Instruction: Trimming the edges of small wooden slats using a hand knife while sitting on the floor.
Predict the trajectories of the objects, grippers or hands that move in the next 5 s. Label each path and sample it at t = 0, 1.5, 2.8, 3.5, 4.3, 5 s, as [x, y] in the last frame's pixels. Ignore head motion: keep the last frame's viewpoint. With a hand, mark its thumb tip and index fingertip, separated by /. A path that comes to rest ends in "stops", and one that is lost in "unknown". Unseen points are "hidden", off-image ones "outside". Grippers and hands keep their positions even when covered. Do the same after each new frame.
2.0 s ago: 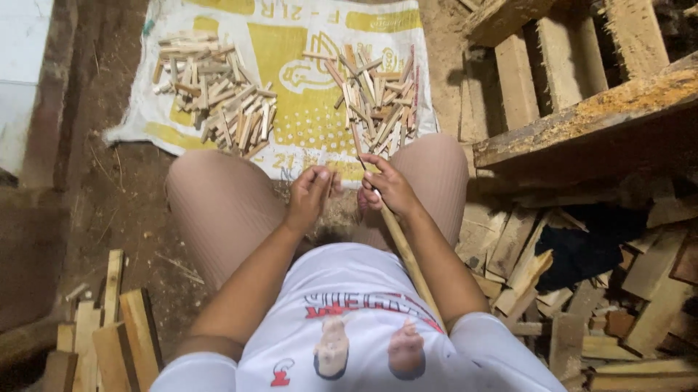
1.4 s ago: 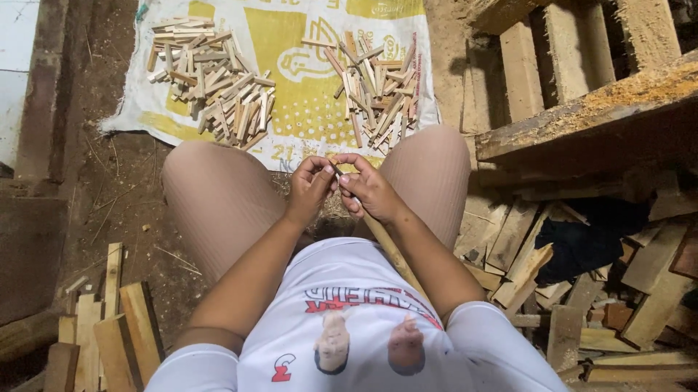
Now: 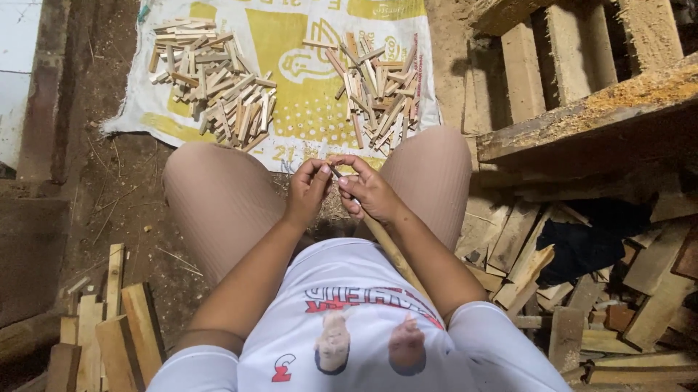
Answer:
knife with long wooden handle: [380, 232] [365, 198] [346, 124] [317, 119] [396, 242] [375, 252]
small tan wooden slat: [327, 176] [315, 189] [229, 115] stops
small reddish-brown wooden slat: hidden hidden hidden [296, 126] [312, 168] [323, 190]
left hand: [326, 166]/[333, 171] [319, 166]/[320, 167] [243, 142]/[242, 144] [283, 117]/[286, 120] [325, 169]/[322, 158] [327, 191]/[325, 186]
right hand: [342, 179]/[336, 159] [318, 153]/[323, 153] [342, 114]/[347, 116] [301, 118]/[306, 118] [370, 179]/[355, 161] [336, 199]/[330, 177]

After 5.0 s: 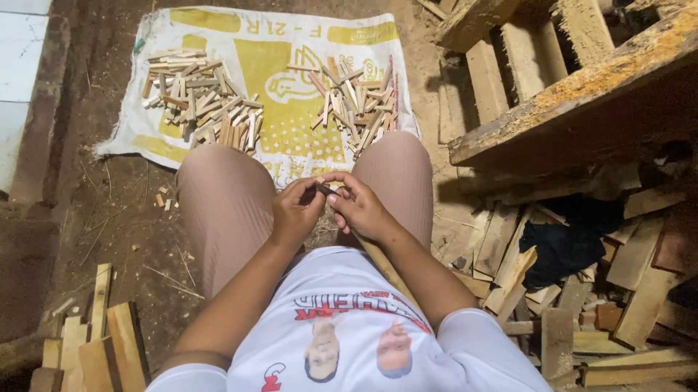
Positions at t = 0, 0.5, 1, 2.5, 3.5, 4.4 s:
knife with long wooden handle: [371, 248] [371, 247] [382, 238] [369, 244] [385, 232] [370, 239]
left hand: [322, 190]/[320, 185] [322, 191]/[322, 184] [323, 187]/[321, 181] [320, 184]/[317, 185] [313, 179]/[318, 179] [315, 177]/[318, 173]
right hand: [331, 198]/[325, 177] [332, 197]/[325, 178] [354, 183]/[348, 167] [332, 194]/[324, 177] [356, 178]/[349, 162] [333, 188]/[328, 169]

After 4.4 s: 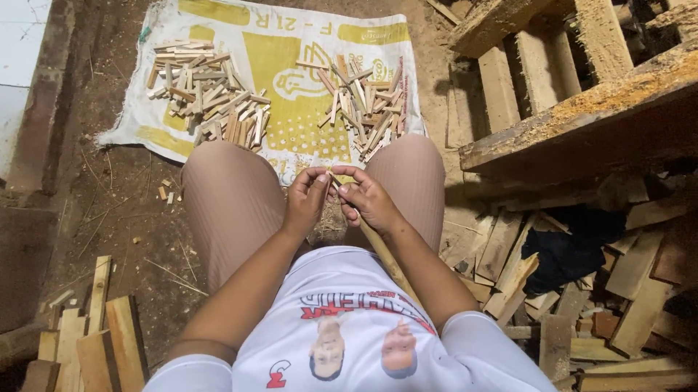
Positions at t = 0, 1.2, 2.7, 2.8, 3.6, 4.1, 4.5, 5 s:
knife with long wooden handle: [376, 241] [392, 232] [374, 239] [379, 236] [374, 237] [391, 230] [373, 235] [388, 232]
small reddish-brown wooden slat: [327, 185] [323, 202] [328, 185] [328, 188] [328, 182] [323, 187] [329, 181] [328, 183]
right hand: [341, 187]/[336, 168] [368, 176]/[363, 160] [339, 185]/[333, 169] [348, 179]/[340, 163] [340, 183]/[336, 165] [366, 171]/[358, 155] [342, 184]/[338, 165] [359, 175]/[354, 159]

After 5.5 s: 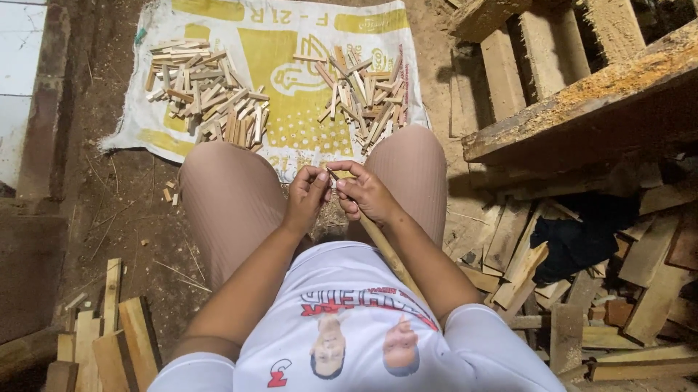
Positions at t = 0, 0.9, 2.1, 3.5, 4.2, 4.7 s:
knife with long wooden handle: [376, 234] [386, 233] [390, 223] [376, 235] [382, 233] [374, 236]
small reddish-brown wooden slat: [325, 180] [323, 176] [336, 195] [323, 179] [323, 189] [323, 187]
left hand: [323, 173]/[326, 175] [294, 164]/[301, 161] [341, 196]/[343, 186] [320, 173]/[323, 169] [324, 179]/[326, 181] [322, 178]/[323, 181]
right hand: [339, 182]/[333, 165] [350, 177]/[348, 174] [348, 157]/[343, 149] [342, 182]/[336, 163] [350, 180]/[342, 164] [338, 187]/[330, 172]

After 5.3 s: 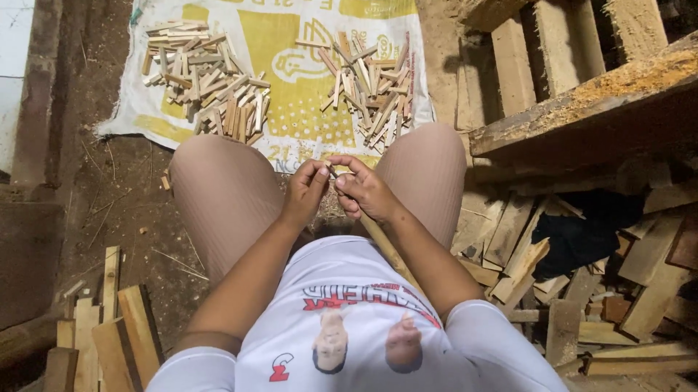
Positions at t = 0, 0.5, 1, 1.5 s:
knife with long wooden handle: [375, 231] [392, 223] [375, 233] [391, 221]
left hand: [326, 170]/[333, 175] [311, 167]/[332, 174] stops
right hand: [339, 179]/[334, 158] [366, 163]/[360, 144] [337, 177]/[330, 155] [359, 160]/[352, 142]

